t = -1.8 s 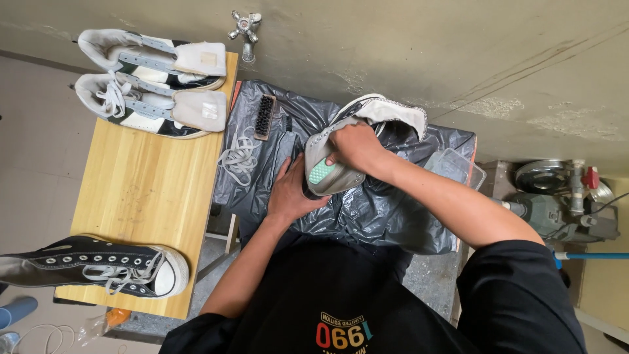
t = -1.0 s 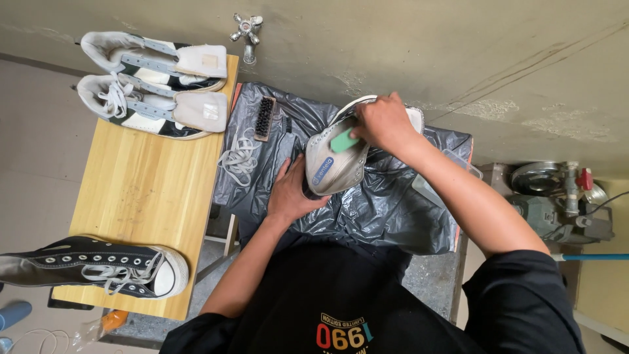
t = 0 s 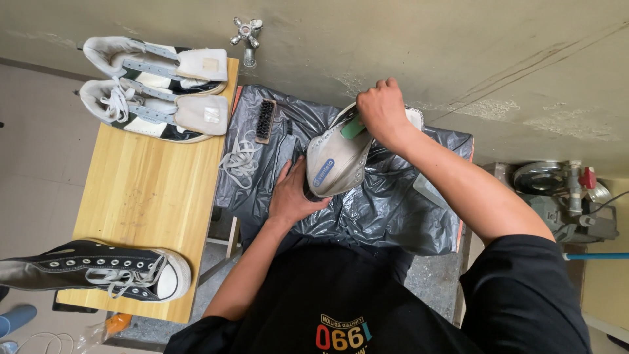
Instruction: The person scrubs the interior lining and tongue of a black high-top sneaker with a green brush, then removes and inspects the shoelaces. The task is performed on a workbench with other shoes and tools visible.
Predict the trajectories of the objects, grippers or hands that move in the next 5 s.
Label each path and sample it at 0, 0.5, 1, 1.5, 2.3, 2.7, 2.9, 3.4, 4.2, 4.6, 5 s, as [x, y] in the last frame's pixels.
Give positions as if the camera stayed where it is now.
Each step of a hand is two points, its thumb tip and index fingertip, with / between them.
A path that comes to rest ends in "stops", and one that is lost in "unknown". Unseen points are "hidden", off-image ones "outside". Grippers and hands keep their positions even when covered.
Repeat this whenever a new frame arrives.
green scrub brush: [358, 123] [327, 178] [355, 123] [339, 164] [359, 126] [340, 168] [329, 179] [356, 122] [331, 172] [360, 128] [334, 168]
right hand: [362, 122]/[370, 106] [331, 181]/[337, 166] [360, 125]/[372, 109] [347, 162]/[351, 147] [366, 122]/[370, 107] [344, 164]/[355, 153] [331, 181]/[340, 168] [361, 122]/[372, 110] [334, 169]/[346, 154] [363, 125]/[368, 109] [338, 161]/[346, 155]

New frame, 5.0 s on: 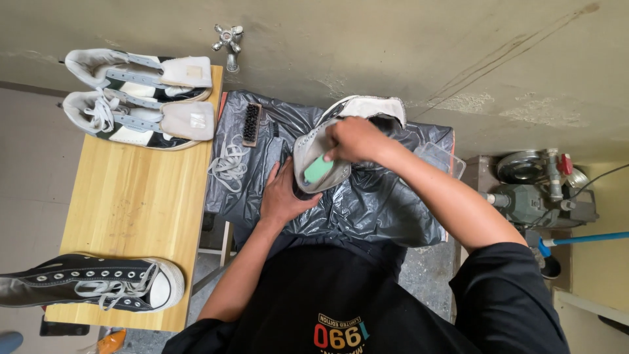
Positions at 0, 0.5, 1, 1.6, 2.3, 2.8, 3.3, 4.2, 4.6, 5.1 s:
green scrub brush: [322, 165] [328, 151] [340, 135] [337, 139] [322, 174] [344, 121] [389, 90] [383, 158] [339, 135] [400, 137]
unlaced black high-top sneaker: [327, 149] [329, 150] [331, 151] [331, 152] [331, 153] [330, 153] [346, 155] stops
left hand: [320, 195]/[294, 160] [320, 196]/[295, 161] [320, 198]/[296, 161] [321, 198]/[296, 162] [322, 198]/[296, 162] [324, 197]/[297, 160] [341, 207]/[308, 167] [239, 182]/[225, 160] [238, 181]/[229, 171] [229, 177]/[225, 172]
right hand: [326, 159]/[334, 152] [333, 143]/[341, 130] [347, 131]/[352, 115] [343, 134]/[349, 118] [324, 173]/[333, 160] [348, 122]/[357, 104] [378, 99]/[389, 104] [379, 153]/[382, 135] [340, 153]/[342, 127] [389, 165]/[403, 145]

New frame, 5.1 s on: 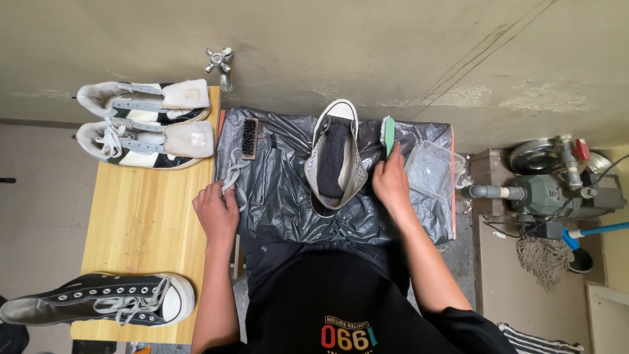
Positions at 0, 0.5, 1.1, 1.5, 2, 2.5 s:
green scrub brush: [389, 136] [374, 152] [376, 160] stops
grey-white shoelace: [233, 177] [262, 170] [301, 155] [301, 158] [338, 127] [388, 121]
wooden brush with black bristles: [250, 139] [250, 139] [271, 123] [277, 122] stops
left hand: [229, 189]/[224, 185] [264, 165]/[265, 165] [299, 125]/[294, 149] [289, 132]/[291, 126] [325, 135]/[325, 127] [300, 128]/[294, 119]
right hand: [382, 164]/[395, 143] [375, 171]/[381, 157] [320, 156]/[316, 158] [320, 159]/[320, 163] [418, 82]/[408, 80] [559, 82]/[541, 73]

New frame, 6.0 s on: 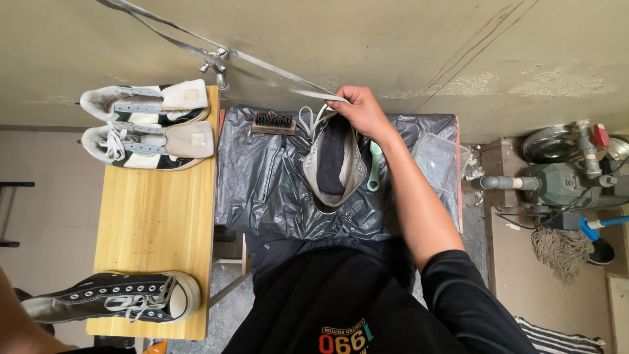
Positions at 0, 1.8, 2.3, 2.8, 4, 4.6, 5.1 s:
grey-white shoelace: [246, 61] [223, 40] [228, 87] [350, 73] [318, 56] [334, 98] [334, 98]
right hand: [326, 101]/[333, 106] [349, 91]/[354, 99] [392, 60]/[401, 83] [341, 41]/[357, 70] [371, 98]/[362, 110] [357, 105]/[352, 114] [353, 107]/[348, 114]

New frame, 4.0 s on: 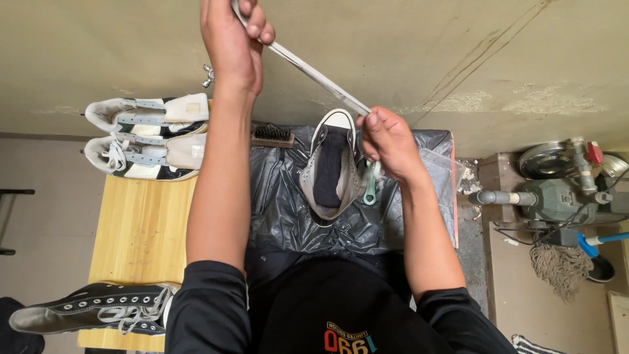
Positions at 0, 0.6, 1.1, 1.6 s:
unlaced black high-top sneaker: [331, 167] [333, 170] [336, 182] [327, 186]
grey-white shoelace: [316, 76] [333, 114] [333, 114] [322, 127]
left hand: outside/[242, 2] [321, 105]/[301, 94] [320, 114]/[305, 100] [295, 118]/[290, 111]
right hand: [368, 116]/[359, 127] [355, 121]/[351, 129] [352, 123]/[347, 130] [354, 132]/[357, 144]

